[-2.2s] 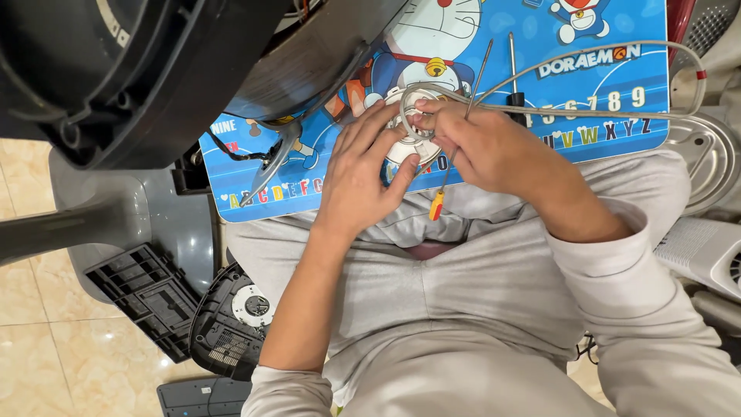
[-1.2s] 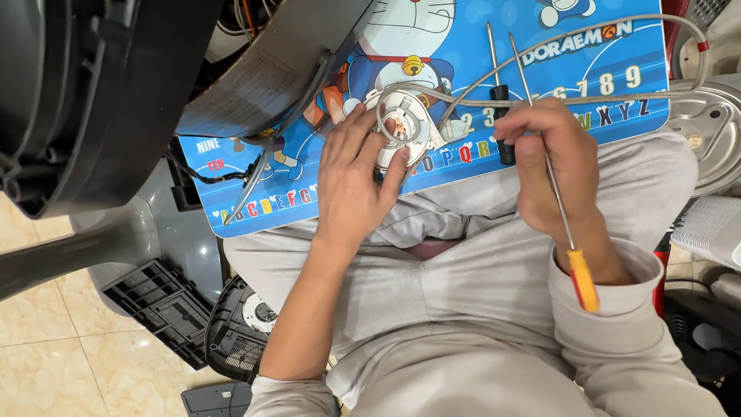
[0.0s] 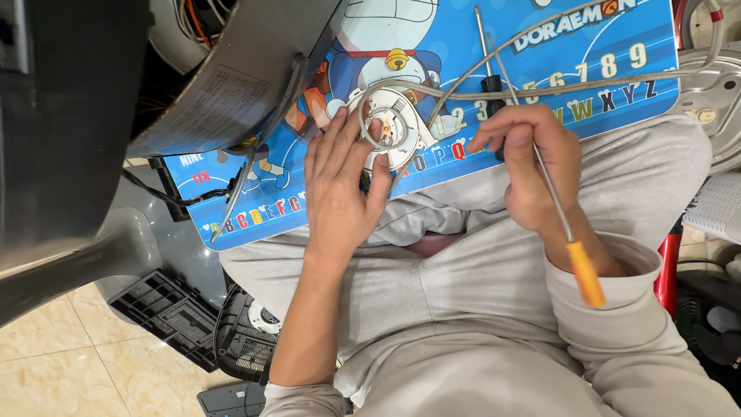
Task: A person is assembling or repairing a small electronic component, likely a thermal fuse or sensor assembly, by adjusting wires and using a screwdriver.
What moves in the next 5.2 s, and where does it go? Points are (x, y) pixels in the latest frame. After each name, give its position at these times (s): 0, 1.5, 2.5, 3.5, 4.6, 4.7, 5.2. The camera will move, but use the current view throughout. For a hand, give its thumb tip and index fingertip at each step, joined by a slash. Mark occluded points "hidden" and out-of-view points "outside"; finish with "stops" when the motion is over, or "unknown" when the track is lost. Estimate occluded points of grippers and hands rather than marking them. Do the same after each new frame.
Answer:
yellow and red screwdriver: (546, 180) (547, 176) (548, 174) (549, 199) (567, 164) (520, 191) (544, 206)
left hand: (384, 152)/(380, 136) (380, 154)/(381, 131) (383, 155)/(378, 149) (392, 153)/(372, 148) (390, 154)/(386, 120) stops
right hand: (519, 131)/(479, 130) (531, 134)/(486, 137) (539, 135)/(487, 139) (495, 151)/(485, 137) (444, 147)/(448, 157) (428, 154)/(436, 161) (448, 147)/(445, 154)

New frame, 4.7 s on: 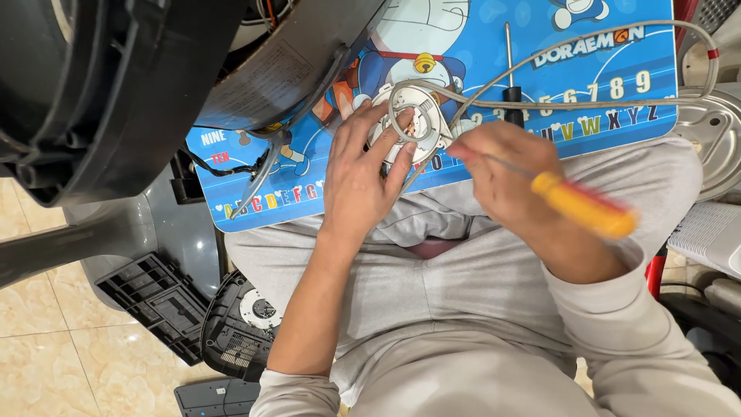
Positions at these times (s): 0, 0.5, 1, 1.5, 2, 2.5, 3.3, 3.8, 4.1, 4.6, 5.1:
yellow and red screwdriver: (537, 181) (558, 197) (601, 129) (573, 26) (605, 158) (698, 39) (677, 93) (538, 194) (448, 172) (435, 172) (443, 173)
white round housing with gray wire: (410, 124) (410, 123) (413, 121) (411, 121) (411, 121) (413, 120) (409, 123) (407, 124) (400, 127) (396, 130) (396, 132)
left hand: (414, 143)/(413, 110) (415, 142)/(415, 108) (416, 142)/(416, 108) (414, 143)/(410, 110) (415, 142)/(415, 110) (415, 143)/(413, 112) (414, 147)/(385, 103) (420, 145)/(383, 100) (409, 148)/(382, 102) (381, 162)/(380, 102) (370, 156)/(379, 101)
right hand: (454, 142)/(459, 152) (472, 138)/(466, 148) (478, 120)/(469, 144) (485, 77)/(479, 94) (495, 126)/(471, 129) (553, 64)/(538, 77) (559, 92)/(533, 99) (469, 133)/(463, 145) (402, 145)/(430, 152) (398, 149)/(419, 153) (405, 153)/(420, 151)

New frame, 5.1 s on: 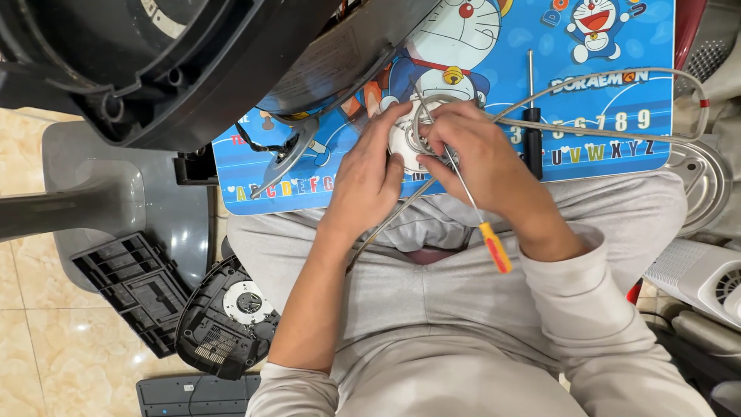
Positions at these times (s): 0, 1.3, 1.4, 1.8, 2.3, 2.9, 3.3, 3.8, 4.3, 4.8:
yellow and red screwdriver: (460, 177) (466, 177) (468, 177) (459, 180) (457, 182) (442, 180) (465, 186) (448, 181) (463, 187) (451, 174)
left hand: (391, 156)/(408, 105) (390, 150)/(407, 104) (391, 151)/(407, 105) (391, 151)/(406, 108) (386, 146)/(394, 103) (386, 145)/(391, 102) (388, 142)/(392, 99) (388, 147)/(411, 107) (388, 153)/(417, 111) (384, 149)/(403, 102)
right hand: (424, 156)/(442, 154) (427, 164)/(446, 154) (429, 165)/(447, 153) (420, 166)/(446, 158) (417, 167)/(443, 159) (401, 158)/(437, 161) (423, 165)/(451, 167) (405, 160)/(443, 162) (423, 163)/(452, 169) (410, 159)/(441, 154)

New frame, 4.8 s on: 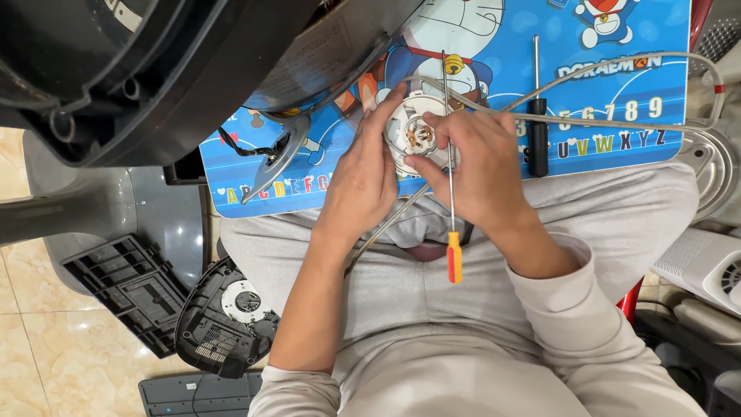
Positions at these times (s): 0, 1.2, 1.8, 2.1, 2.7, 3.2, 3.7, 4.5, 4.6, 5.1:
yellow and red screwdriver: (450, 169) (459, 170) (453, 170) (450, 170) (581, 52) (541, 21) (501, 1) (602, 52) (663, 84) (518, 192)
left hand: (379, 144)/(399, 93) (404, 157)/(413, 102) (400, 162)/(408, 99) (424, 171)/(425, 133) (429, 157)/(418, 133) (423, 158)/(417, 132) (423, 158)/(419, 132) (409, 158)/(424, 127) (408, 160)/(425, 127) (398, 148)/(428, 119)
right hand: (407, 154)/(441, 149) (406, 163)/(444, 152) (402, 160)/(441, 153) (412, 160)/(440, 151) (449, 89)/(439, 108) (435, 71)/(423, 77) (430, 68)/(417, 53) (479, 89)/(468, 92) (512, 98)/(497, 107) (484, 153)/(466, 136)

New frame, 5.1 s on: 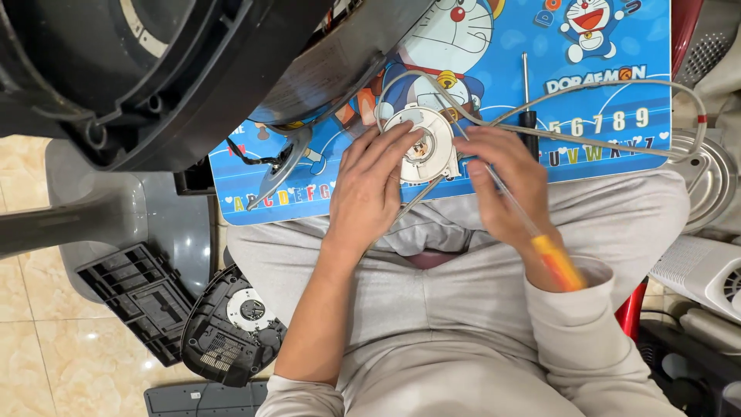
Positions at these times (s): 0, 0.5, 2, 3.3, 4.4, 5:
yellow and red screwdriver: (509, 197) (633, 209) (590, 50) (590, 111) (587, 145) (565, 146)
left hand: (396, 157)/(423, 130) (397, 155)/(420, 127) (418, 167)/(414, 153) stops
right hand: (476, 160)/(459, 145) (509, 185)/(479, 189) (496, 80)/(477, 106) (490, 102)/(462, 126) (505, 123)/(481, 120) (473, 124)/(458, 125)

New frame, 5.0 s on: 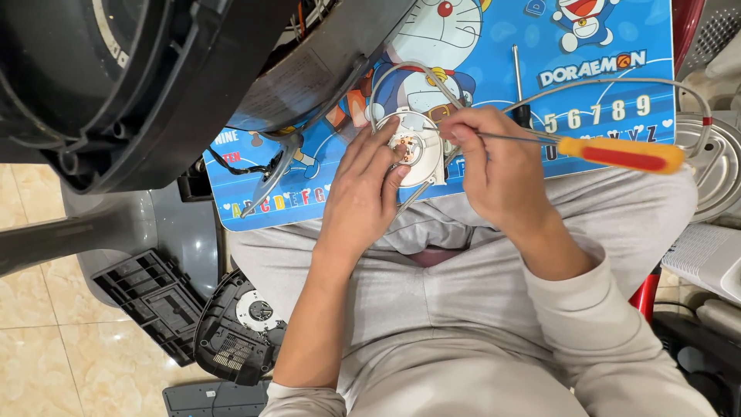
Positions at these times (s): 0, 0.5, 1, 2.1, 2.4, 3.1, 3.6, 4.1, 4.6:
yellow and red screwdriver: (552, 142) (522, 127) (511, 111) (525, 191) (517, 198) (467, 231) (519, 212) (627, 132) (454, 44)
right hand: (458, 123)/(444, 124) (437, 119)/(428, 121) (439, 115)/(425, 117) (478, 157)/(475, 137) (470, 159)/(459, 145) (437, 178)/(419, 184) (468, 165)/(480, 151) (520, 109)/(559, 97) (409, 99)/(417, 88)

